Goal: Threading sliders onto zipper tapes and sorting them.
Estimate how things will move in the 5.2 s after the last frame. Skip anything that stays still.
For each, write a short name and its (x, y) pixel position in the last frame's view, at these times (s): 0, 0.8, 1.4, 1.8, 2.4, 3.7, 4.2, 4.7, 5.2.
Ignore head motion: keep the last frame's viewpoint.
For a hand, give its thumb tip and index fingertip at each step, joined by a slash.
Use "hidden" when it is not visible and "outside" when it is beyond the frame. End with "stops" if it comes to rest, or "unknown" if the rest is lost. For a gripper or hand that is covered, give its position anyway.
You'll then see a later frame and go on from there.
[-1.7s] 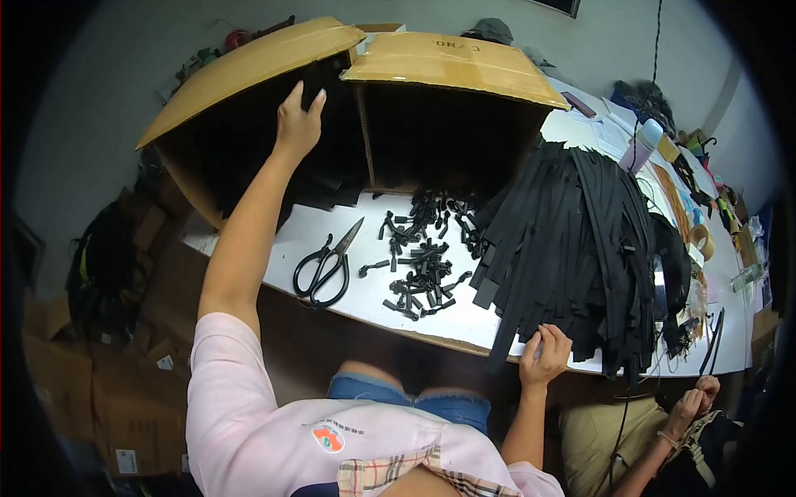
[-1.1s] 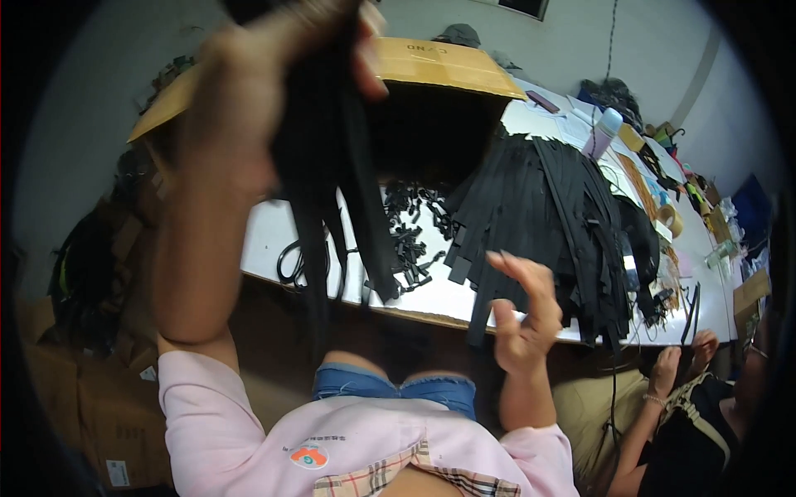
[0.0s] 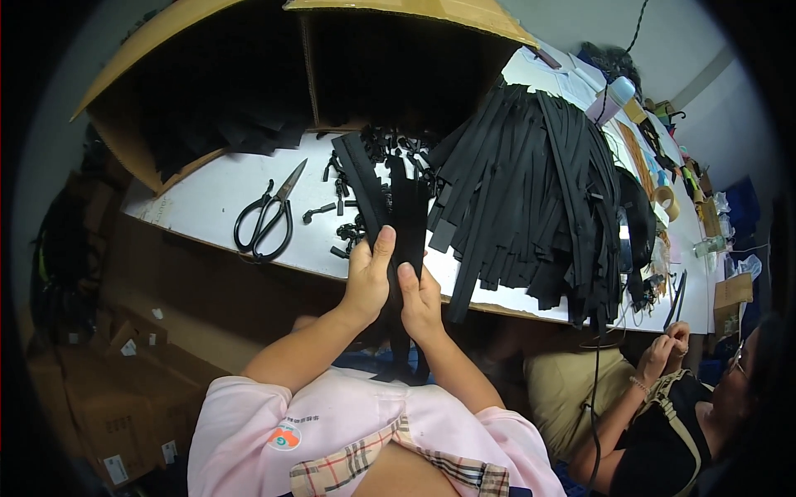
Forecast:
bundle of black zipper tapes: (393, 236) (369, 232) (407, 292) (358, 251) (374, 255) (341, 283) (340, 296) (303, 297) (265, 292)
left hand: (384, 228)/(408, 236) (377, 221)/(393, 237) (427, 332)/(426, 324) (362, 173)/(375, 168) (390, 189)/(406, 179) (354, 308)/(357, 312) (367, 308)/(368, 301) (331, 311)/(333, 319) (301, 308)/(292, 286)
right hand: (406, 267)/(390, 254) (377, 324)/(385, 313) (459, 244)/(460, 209) (363, 361)/(352, 353) (371, 366)/(354, 365) (378, 264)/(388, 226) (395, 314)/(396, 308) (335, 335)/(358, 349) (376, 263)/(383, 256)

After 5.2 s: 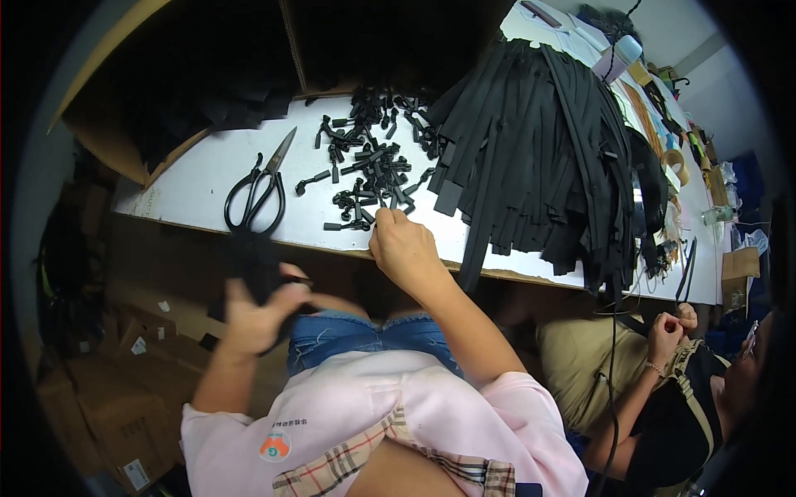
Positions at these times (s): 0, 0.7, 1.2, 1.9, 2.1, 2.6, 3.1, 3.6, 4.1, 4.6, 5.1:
bundle of black zipper tapes: (257, 273) (356, 270) (352, 267) (367, 275) (369, 275) (363, 276) (367, 265) (370, 285) (358, 278) (379, 303) (366, 306)
black zipper slider: (381, 221) (394, 277) (400, 287) (401, 295) (402, 292) (405, 288) (403, 285) (410, 290) (413, 296) (418, 303) (417, 309)
left hand: (298, 288)/(286, 265) (390, 289)/(386, 280) (386, 279)/(384, 260) (394, 303)/(399, 288) (395, 303)/(398, 285) (399, 293)/(400, 276) (399, 290)/(407, 277) (403, 299)/(404, 281) (404, 305)/(398, 292) (406, 317)/(401, 306) (399, 316)/(397, 307)
right hand: (377, 231)/(385, 223) (408, 281)/(406, 272) (400, 295)/(400, 286) (411, 302)/(419, 305) (409, 297)/(416, 304) (408, 295)/(412, 303) (407, 289)/(413, 298) (415, 298)/(414, 310) (412, 303)/(414, 305) (414, 314)/(417, 301) (414, 318)/(423, 316)

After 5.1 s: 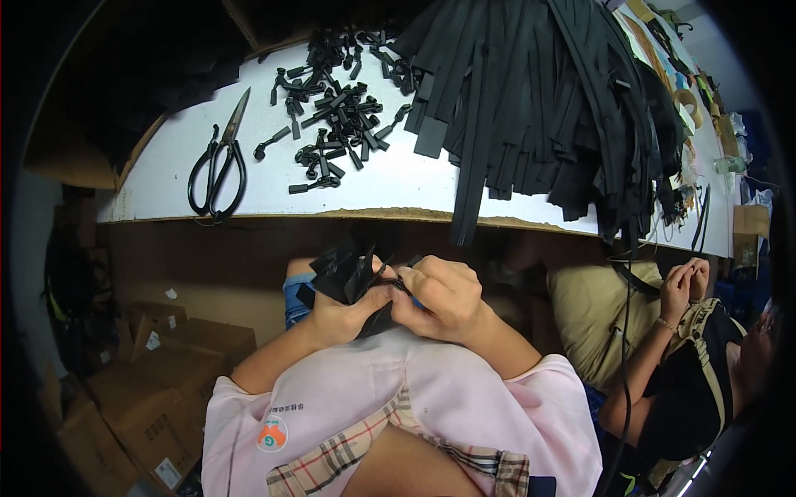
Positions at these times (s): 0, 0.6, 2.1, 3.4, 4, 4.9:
bundle of black zipper tapes: (345, 276) (330, 271) (360, 228) (306, 235) (352, 248) (339, 240)
black zipper tapes with sliders: hidden hidden (444, 256) (394, 186) (412, 225) (428, 248)
black zipper slider: (313, 185) (313, 185) (313, 185) (354, 175) (383, 236) (386, 258)
left hand: (384, 283)/(381, 272) (381, 273)/(378, 266) (378, 249)/(389, 257) (344, 246)/(349, 234) (379, 265)/(376, 253) (375, 266)/(384, 244)
right hand: (399, 285)/(409, 284) (402, 275)/(406, 268) (426, 255)/(425, 227) (368, 202)/(367, 208) (389, 242)/(388, 245) (391, 265)/(397, 268)

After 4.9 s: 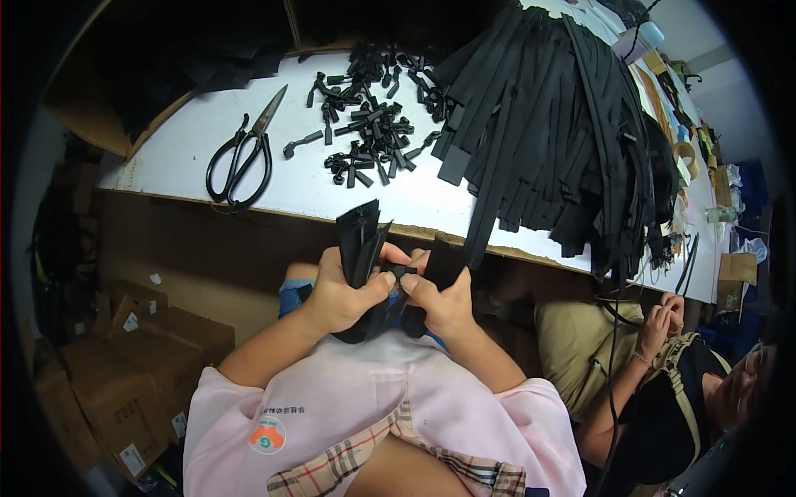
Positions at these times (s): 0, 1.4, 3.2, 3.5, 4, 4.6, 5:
bundle of black zipper tapes: (359, 248) (369, 221) (321, 239) (341, 245) (338, 235) (353, 243) (352, 254)
black zipper tapes with sliders: (442, 267) (429, 279) (468, 171) (436, 265) (435, 252) (437, 267) (439, 264)
black zipper slider: hidden hidden (419, 179) (390, 255) (388, 252) (393, 265) (399, 269)
left hand: (391, 278)/(402, 258) (394, 236)/(395, 245) (362, 258)/(362, 248) (382, 267)/(381, 259) (380, 259)/(384, 241) (391, 274)/(391, 257) (399, 288)/(399, 257)
right hand: (405, 279)/(410, 283) (412, 314)/(407, 311) (418, 189)/(420, 180) (400, 270)/(392, 248) (400, 268)/(396, 267) (399, 275)/(403, 275) (412, 276)/(407, 287)

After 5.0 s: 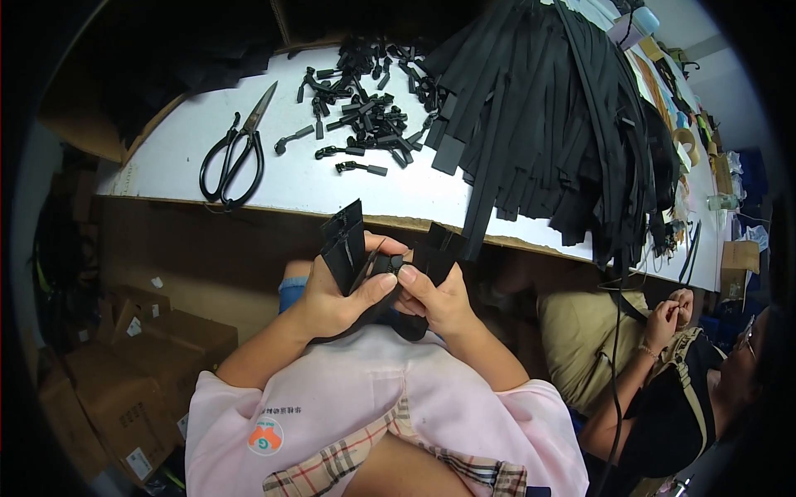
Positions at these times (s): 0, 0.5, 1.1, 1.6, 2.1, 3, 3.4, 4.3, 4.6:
bundle of black zipper tapes: (346, 248) (341, 244) (370, 238) (328, 246) (173, 237) (344, 246) (341, 238) (366, 266) (354, 228)
black zipper tapes with sliders: (435, 256) (439, 289) (477, 248) (426, 275) (341, 171) (430, 256) (435, 252) (431, 265) (429, 256)
black zipper slider: (361, 168) (361, 168) (361, 168) (361, 168) (368, 195) (382, 248) (388, 254) (392, 268) (395, 256)
left hand: (395, 282)/(395, 250) (388, 265)/(389, 262) (398, 275)/(393, 270) (371, 268)/(367, 277) (212, 219)/(213, 221) (375, 261)/(369, 254) (378, 256)/(375, 230) (387, 274)/(390, 256) (390, 251)/(386, 248)
right hand: (408, 269)/(403, 280) (398, 281)/(414, 274) (439, 267)/(425, 248) (389, 268)/(399, 265) (342, 195)/(348, 160) (404, 266)/(384, 238) (392, 264)/(393, 252) (396, 275)/(390, 277) (401, 261)/(395, 274)

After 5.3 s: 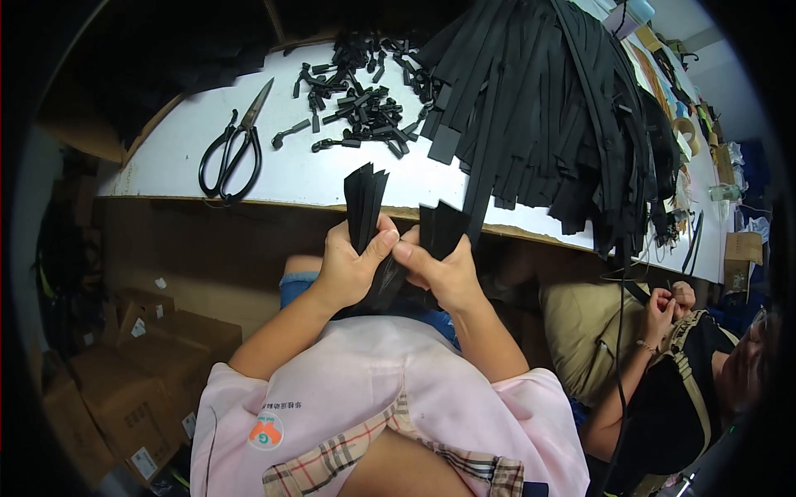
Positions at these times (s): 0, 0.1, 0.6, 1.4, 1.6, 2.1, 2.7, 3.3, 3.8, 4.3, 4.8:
bundle of black zipper tapes: (364, 214) (346, 208) (371, 242) (227, 215) (249, 211) (322, 223) (338, 228) (326, 214) (347, 231) (343, 236) (336, 247)
black zipper tapes with sliders: (442, 234) (397, 275) (409, 262) (313, 143) (321, 136) (426, 226) (431, 239) (416, 239) (420, 233) (431, 250) (448, 275)
black zipper slider: (337, 144) (337, 144) (337, 144) (360, 166) (368, 173) (385, 190) (397, 201) (376, 249) (383, 258) (390, 247) (398, 260)
left hand: (396, 234)/(393, 235) (383, 224)/(380, 225) (393, 273)/(394, 282) (248, 203)/(257, 204) (285, 212)/(284, 201) (363, 235)/(366, 229) (381, 240)/(377, 227) (363, 255)/(374, 235) (376, 261)/(378, 246) (383, 262)/(385, 238) (382, 258)/(386, 254)
right hand: (395, 256)/(393, 250) (377, 309)/(367, 274) (400, 251)/(406, 209) (311, 173)/(326, 154) (328, 160)/(340, 144) (388, 227)/(382, 218) (397, 243)/(388, 224) (392, 259)/(390, 256) (393, 257)/(398, 257) (393, 255)/(395, 262) (395, 272)/(413, 255)

